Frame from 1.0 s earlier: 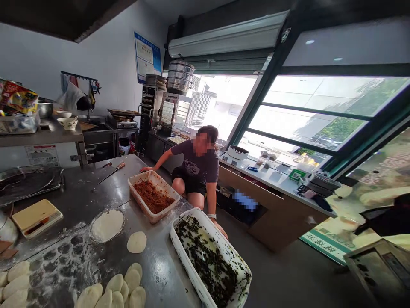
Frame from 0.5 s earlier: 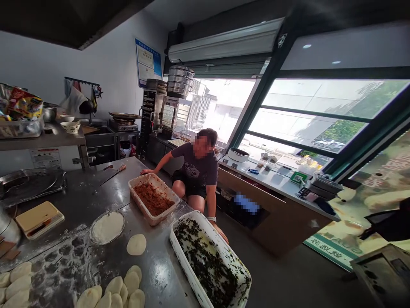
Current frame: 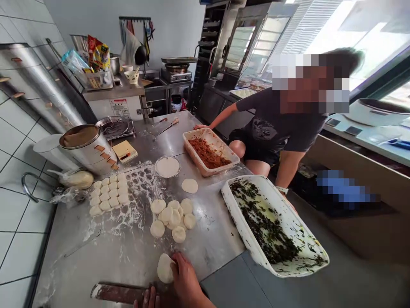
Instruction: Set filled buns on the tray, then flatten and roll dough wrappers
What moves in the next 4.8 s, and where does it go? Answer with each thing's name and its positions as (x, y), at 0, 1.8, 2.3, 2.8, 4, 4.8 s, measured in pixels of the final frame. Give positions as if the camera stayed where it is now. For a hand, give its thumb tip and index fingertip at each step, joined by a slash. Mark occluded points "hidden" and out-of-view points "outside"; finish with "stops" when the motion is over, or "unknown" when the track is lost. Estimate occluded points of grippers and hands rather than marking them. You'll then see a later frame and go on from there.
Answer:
dark wooden rolling pin: hidden hidden hidden (124, 286) (147, 267) (144, 281)
round dough wrapper: (166, 268) (181, 213) (180, 189) stops
round dough wrapper: (157, 228) (157, 228) (150, 228) (158, 271) (168, 255) (167, 267)
right hand: (173, 264)/(167, 265) (191, 210)/(190, 206) (155, 235)/(149, 228) (163, 266)/(157, 257) (171, 261)/(165, 257) (171, 273)/(167, 272)

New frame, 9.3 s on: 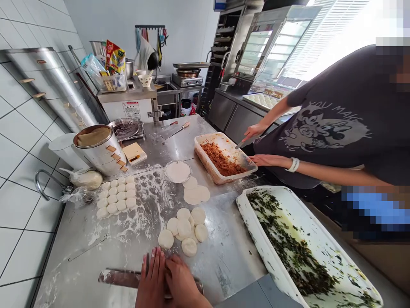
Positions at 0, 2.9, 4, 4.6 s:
dark wooden rolling pin: hidden (137, 301) outside (156, 296)
round dough wrapper: (184, 228) (164, 286) (179, 288) (179, 275)
right hand: (170, 285)/(162, 281) (172, 284)/(164, 279) (189, 274)/(183, 274) (188, 271)/(183, 276)

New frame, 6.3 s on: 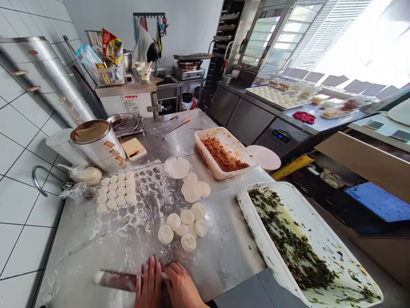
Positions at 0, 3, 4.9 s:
dark wooden rolling pin: (141, 284) (136, 302) (160, 279)
round dough wrapper: (164, 275) (173, 191) (173, 191)
round dough wrapper: (174, 222) (163, 282) (177, 264)
left hand: (163, 281)/(163, 265) (160, 295)/(159, 278) (180, 291)/(172, 265)
right hand: (169, 275)/(161, 273) (170, 273)/(161, 265) (184, 276)/(176, 264)

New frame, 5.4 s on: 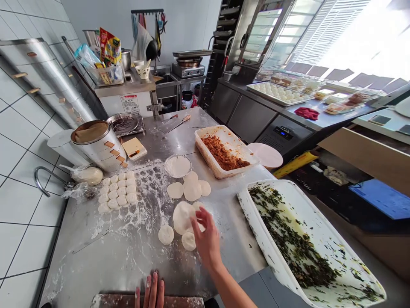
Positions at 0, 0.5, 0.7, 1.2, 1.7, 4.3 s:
dark wooden rolling pin: (147, 302) (138, 303) (145, 272) outside (151, 289) outside
round dough wrapper: (184, 216) (183, 196) (183, 196) (183, 196) (183, 196) hidden
round dough wrapper: (166, 234) (161, 281) (162, 260) (169, 283) (171, 272) hidden
left hand: (159, 288)/(164, 278) (159, 281)/(161, 269) (162, 280)/(159, 259) (169, 299)/(167, 287) (172, 297)/(168, 275) (167, 300)/(165, 289)
right hand: (190, 222)/(191, 215) (167, 271)/(160, 263) (166, 266)/(161, 270) (176, 270)/(170, 273) (179, 274)/(171, 269) (176, 272)/(170, 275)

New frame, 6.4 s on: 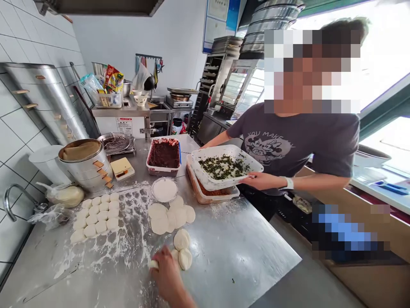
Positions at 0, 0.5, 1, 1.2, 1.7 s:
round dough wrapper: (154, 264) (153, 293) outside outside outside

